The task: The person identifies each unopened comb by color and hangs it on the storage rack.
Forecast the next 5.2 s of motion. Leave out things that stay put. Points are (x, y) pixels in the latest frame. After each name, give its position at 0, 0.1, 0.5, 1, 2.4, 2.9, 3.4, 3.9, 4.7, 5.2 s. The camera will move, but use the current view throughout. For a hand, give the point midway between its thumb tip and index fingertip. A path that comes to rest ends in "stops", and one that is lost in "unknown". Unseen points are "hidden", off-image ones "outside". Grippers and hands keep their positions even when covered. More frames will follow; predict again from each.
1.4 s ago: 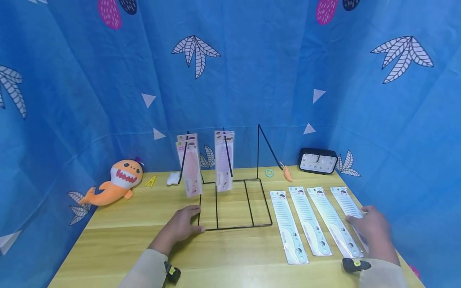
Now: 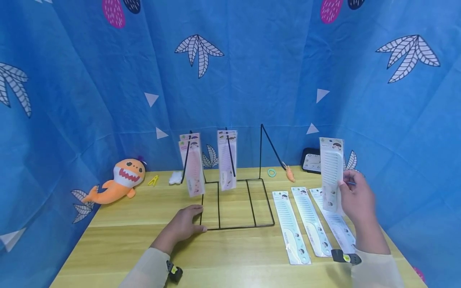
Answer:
packaged light blue comb: (332, 174) (329, 173) (315, 179) (293, 200) (272, 178) (266, 164) (264, 157) stops
right hand: (343, 175) (339, 173) (320, 182) (300, 199) (282, 175) (276, 163) (273, 159) (272, 159) (309, 175) (336, 207)

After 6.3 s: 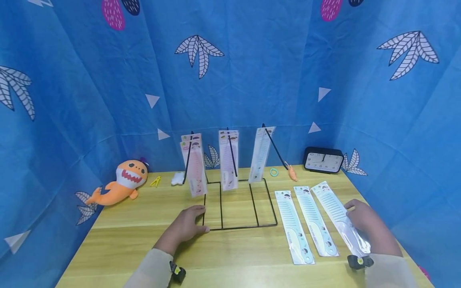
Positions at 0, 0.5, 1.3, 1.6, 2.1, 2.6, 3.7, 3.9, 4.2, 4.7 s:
packaged light blue comb: (340, 218) (343, 205) (322, 178) (312, 180) (293, 195) (288, 199) (272, 174) (269, 169) (267, 166) (266, 163)
right hand: (349, 210) (354, 199) (334, 182) (322, 185) (303, 197) (298, 200) (282, 177) (280, 172) (278, 169) (277, 168)

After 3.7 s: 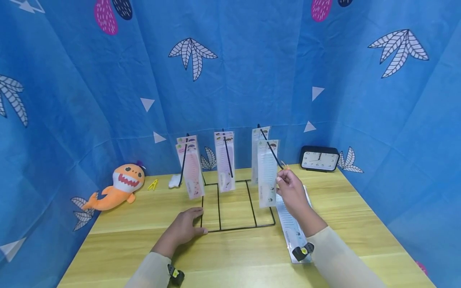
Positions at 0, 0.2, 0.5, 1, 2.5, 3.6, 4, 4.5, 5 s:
packaged light blue comb: (268, 174) (265, 169) (263, 166) (262, 163) (259, 160) stops
packaged light blue comb: (306, 196) (306, 196) (306, 196) (306, 196) (315, 219) (332, 206) (325, 184) (303, 186) (282, 197)
right hand: (278, 176) (276, 171) (274, 169) (273, 168) (319, 212) (342, 197) (333, 186) (311, 191) (291, 198)

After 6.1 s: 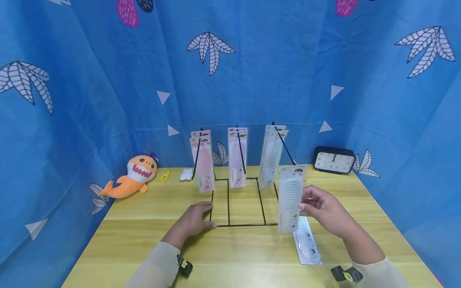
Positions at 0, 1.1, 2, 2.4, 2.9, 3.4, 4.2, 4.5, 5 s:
packaged light blue comb: (290, 199) (286, 186) (279, 168) (278, 167) (274, 165) stops
packaged light blue comb: (304, 231) (304, 231) (304, 231) (304, 231) (304, 231) (301, 227) (318, 227) stops
right hand: (299, 201) (295, 185) (288, 170) (288, 169) (294, 177) (302, 214) (319, 219) (321, 219) (324, 215)

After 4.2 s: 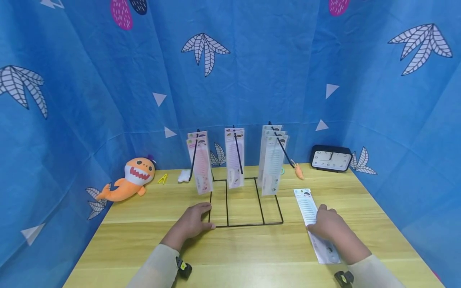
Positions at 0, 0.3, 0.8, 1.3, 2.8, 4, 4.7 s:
packaged light blue comb: (316, 226) (317, 225) (318, 225) (326, 198) (297, 197) (290, 199) (283, 184)
right hand: (317, 217) (319, 217) (322, 214) (334, 194) (304, 200) (299, 200) (292, 183)

